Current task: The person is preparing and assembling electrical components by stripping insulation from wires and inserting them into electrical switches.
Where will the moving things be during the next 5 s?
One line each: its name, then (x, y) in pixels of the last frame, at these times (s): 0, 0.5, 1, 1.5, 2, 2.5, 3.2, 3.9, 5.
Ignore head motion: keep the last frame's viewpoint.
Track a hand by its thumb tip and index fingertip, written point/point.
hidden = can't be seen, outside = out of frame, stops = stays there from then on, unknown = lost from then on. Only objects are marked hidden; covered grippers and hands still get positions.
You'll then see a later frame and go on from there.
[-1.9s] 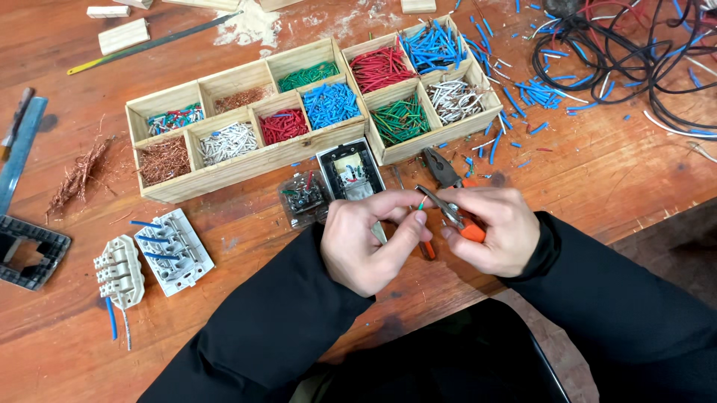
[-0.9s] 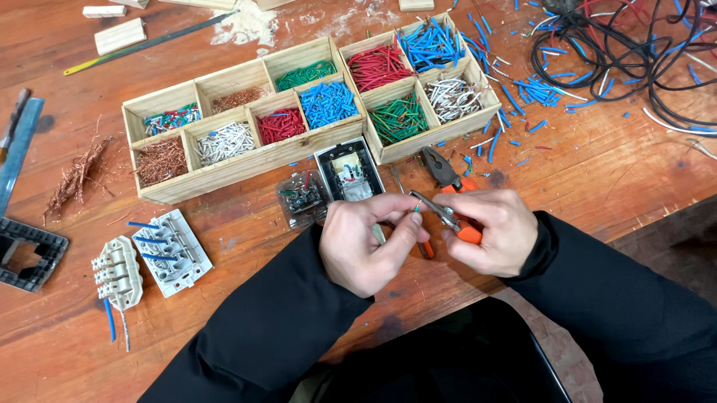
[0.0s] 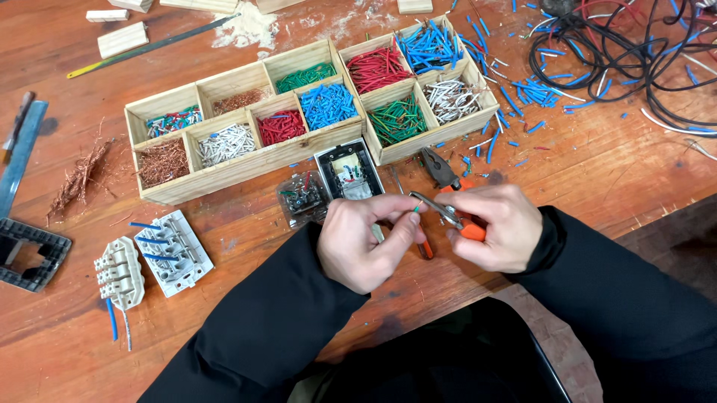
orange-handled cutting shears: (457, 219) (458, 221) (547, 163) (503, 173) (490, 182) (463, 179) stops
short green wire piece: (417, 209) (417, 211) (427, 215) (424, 212) (399, 231) (383, 250) (378, 251) (371, 253) (378, 251)
left hand: (412, 215)/(423, 216) (411, 217)/(424, 216) (420, 222)/(430, 218) (420, 219)/(425, 203) (394, 235)/(397, 232) (381, 251)/(384, 253) (372, 253)/(372, 255) (382, 253)/(382, 246) (377, 251)/(382, 252)
right hand: (447, 226)/(432, 203) (447, 230)/(432, 208) (539, 170)/(502, 156) (492, 186)/(500, 152) (482, 193)/(488, 163) (408, 260)/(403, 236) (382, 250)/(385, 255) stops

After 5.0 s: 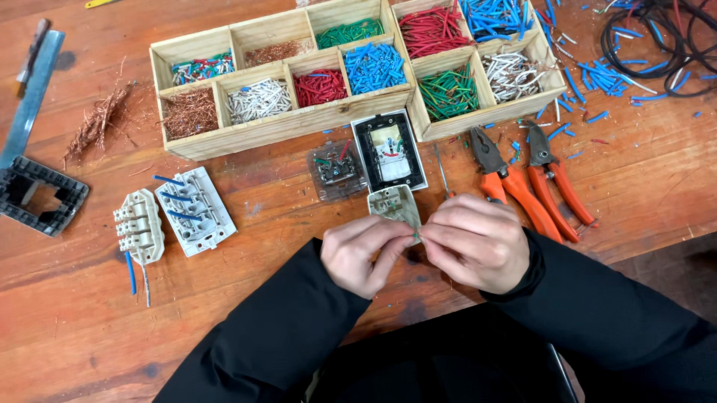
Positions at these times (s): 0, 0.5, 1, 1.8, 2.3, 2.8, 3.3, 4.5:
short green wire piece: (416, 233) (416, 233) (413, 235) (411, 238) (406, 229) (397, 234) (397, 235) (402, 230)
orange and grey combination pliers: (499, 174) (499, 174) (499, 174) (497, 175) (505, 192) (492, 206) (485, 210) (485, 212)
left hand: (413, 233)/(418, 234) (410, 230)/(413, 234) (417, 236)/(415, 221) (423, 237)/(424, 239) (414, 229)/(418, 224) (411, 232)/(412, 228) (414, 233)/(414, 228) (410, 232)/(409, 222)
right hand: (418, 229)/(422, 240) (421, 230)/(427, 241) (424, 228)/(428, 239) (508, 198)/(514, 182) (509, 219)/(525, 174) (517, 182)/(479, 165) (497, 180)/(476, 178) (496, 186)/(481, 183)

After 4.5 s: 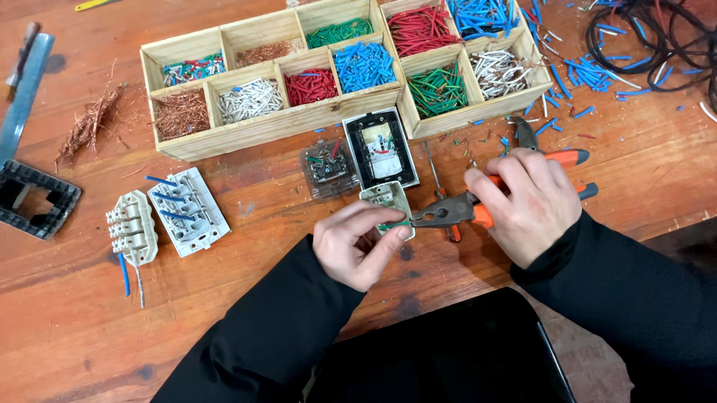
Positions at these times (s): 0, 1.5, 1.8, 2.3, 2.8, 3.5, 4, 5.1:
left hand: (402, 227)/(401, 217) (401, 225)/(404, 228) (399, 222)/(403, 224) (394, 218)/(398, 224) stops

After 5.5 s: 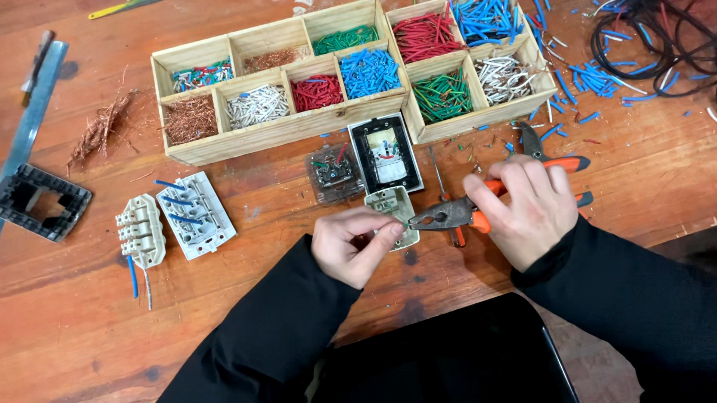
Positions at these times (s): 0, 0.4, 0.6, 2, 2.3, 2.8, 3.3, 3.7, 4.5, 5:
short green wire piece: (401, 226) (391, 229) (391, 227) (403, 225) (402, 226) (397, 225) (399, 224) (399, 222) (405, 233) (417, 241)
orange and grey combination pliers: (475, 209) (474, 210) (474, 208) (480, 210) (480, 210) (511, 187) (485, 194) (499, 180) stops
left hand: (397, 222)/(404, 228) (400, 228)/(404, 222) (400, 228)/(402, 220) (397, 221)/(401, 228) (397, 224)/(400, 223) (396, 225)/(395, 226) (397, 226)/(396, 226) (397, 224)/(396, 220) (410, 227)/(412, 227) (411, 234)/(413, 237)
right hand: (496, 182)/(470, 182) (491, 184)/(470, 182) (489, 183)/(467, 177) (498, 179)/(476, 183) (504, 181)/(479, 181) (507, 194)/(503, 166) (479, 223)/(498, 181) (489, 203)/(516, 169) (421, 225)/(419, 226) (432, 233)/(420, 232)

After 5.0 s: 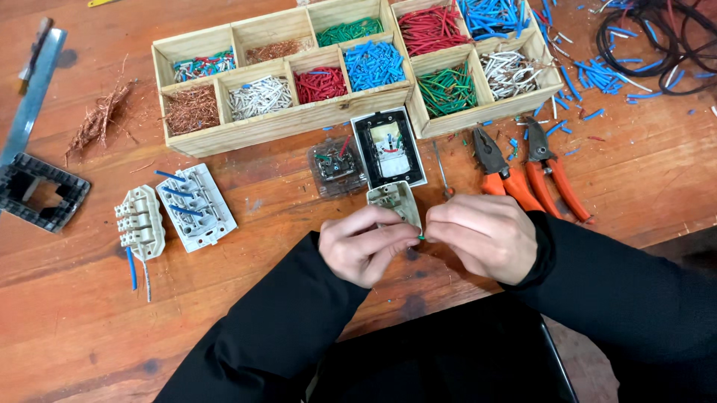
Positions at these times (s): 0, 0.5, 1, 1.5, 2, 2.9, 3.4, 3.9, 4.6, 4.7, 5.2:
left hand: (413, 230)/(415, 233) (409, 232)/(413, 236) (400, 239)/(402, 239) (392, 234)/(396, 235) (394, 233)/(394, 230) (396, 242)/(383, 216) (395, 242)/(386, 218) (395, 242)/(386, 217) (397, 222)/(390, 217) (410, 220)/(396, 196) (449, 189)/(432, 100)
right hand: (434, 230)/(422, 228) (437, 230)/(427, 235) (430, 230)/(427, 229) (426, 219)/(425, 222) (421, 226)/(418, 223) (437, 216)/(442, 224) (430, 238)/(434, 240) (426, 239)/(437, 245) (486, 216)/(485, 216) (492, 211)/(490, 209) (508, 98)/(505, 88)

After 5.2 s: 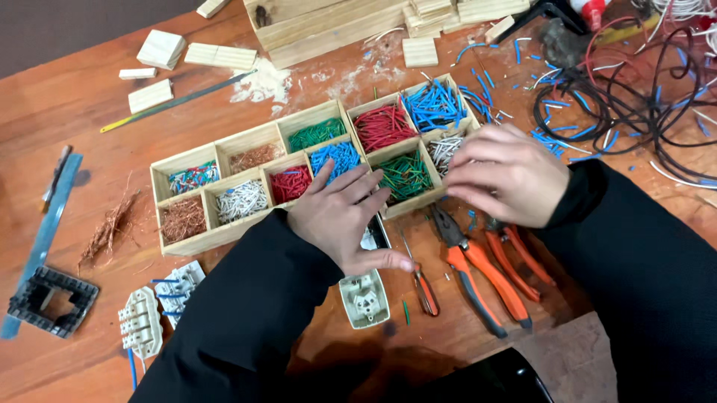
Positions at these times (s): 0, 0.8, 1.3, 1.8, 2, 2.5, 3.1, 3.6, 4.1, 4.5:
orange and grey combination pliers: (462, 249) (462, 249) (462, 249) (462, 249) (462, 249) (462, 249) (462, 249) (462, 249) (485, 255) (486, 286)
short red wire piece: hidden (390, 113) (407, 117) (407, 156) (404, 192) (403, 236) (413, 285) (412, 279) (416, 286) (436, 278)
left hand: (408, 274)/(388, 192) (402, 247)/(383, 189) (375, 200)/(367, 169) (380, 195)/(378, 167) (392, 195)/(390, 168) (397, 244)/(400, 241) (403, 289)/(414, 288) (409, 288)/(408, 281) (416, 288)/(415, 283) (431, 283)/(436, 282)
right hand: (448, 191)/(445, 182) (390, 105)/(388, 101) (410, 113)/(404, 96) (409, 150)/(405, 134) (405, 183)/(400, 169) (411, 235)/(407, 225) (434, 268)/(432, 259) (461, 286)/(472, 269) (485, 290)/(488, 296) (469, 323)/(457, 295)

